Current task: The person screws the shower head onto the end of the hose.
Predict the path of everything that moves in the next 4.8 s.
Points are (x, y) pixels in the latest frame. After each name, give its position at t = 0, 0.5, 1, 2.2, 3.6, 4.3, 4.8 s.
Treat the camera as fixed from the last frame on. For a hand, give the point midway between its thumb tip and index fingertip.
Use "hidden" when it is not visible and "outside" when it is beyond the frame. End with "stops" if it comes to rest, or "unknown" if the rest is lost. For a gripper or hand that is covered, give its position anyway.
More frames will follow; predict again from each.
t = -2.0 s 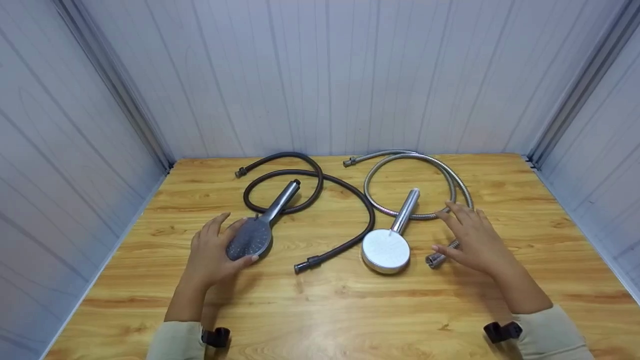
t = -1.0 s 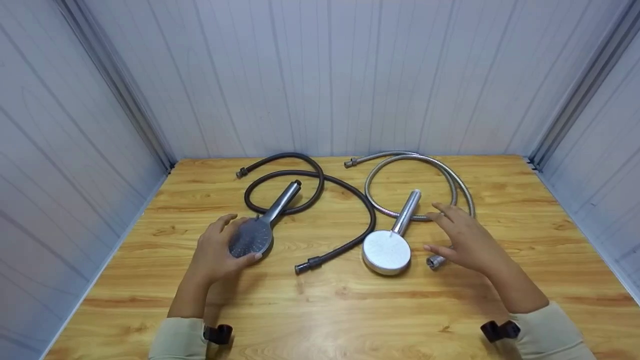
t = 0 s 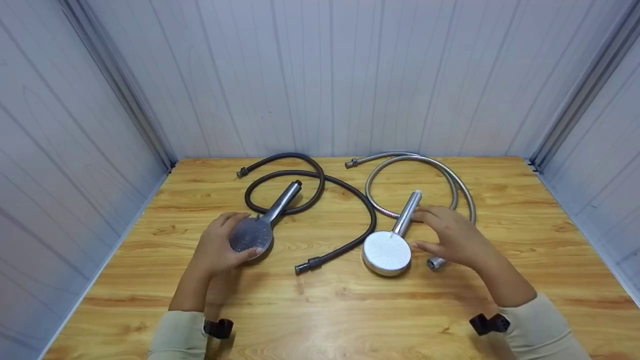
left hand: (253, 231) (253, 229) (257, 228) (261, 224) (267, 223) (270, 216) (273, 210)
right hand: (408, 230) (401, 231) (391, 232) (371, 235) (344, 249) (334, 256) (326, 258)

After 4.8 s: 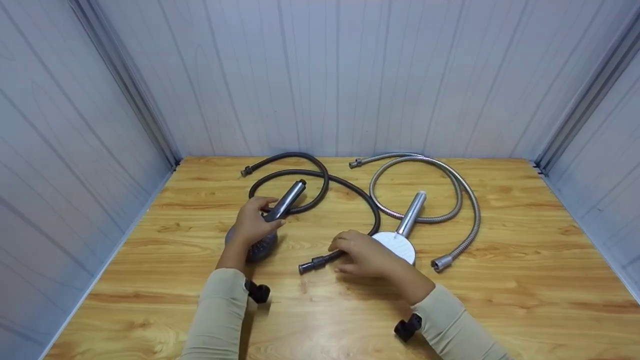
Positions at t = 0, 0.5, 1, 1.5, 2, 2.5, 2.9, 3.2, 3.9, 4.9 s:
right hand: (330, 258) (325, 259) (322, 259) (318, 260) (313, 260) (314, 257) (312, 254) (312, 252) (313, 251) (317, 239)

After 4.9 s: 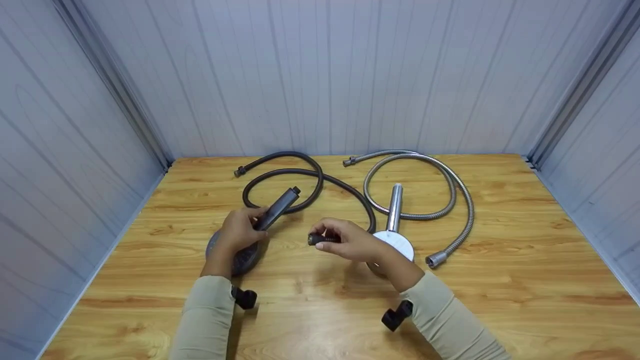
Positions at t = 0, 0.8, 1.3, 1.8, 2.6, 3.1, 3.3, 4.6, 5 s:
dark gray shower head: (254, 231) (254, 230) (254, 229) (257, 229) (261, 230) (266, 231) (268, 232) stops
left hand: (266, 219) (267, 219) (268, 218) (271, 219) (276, 220) (282, 223) (283, 225) (286, 230) (285, 231)
right hand: (311, 239) (314, 228) (318, 223) (323, 218) (328, 212) (330, 208) (330, 208) (329, 210) (328, 213)

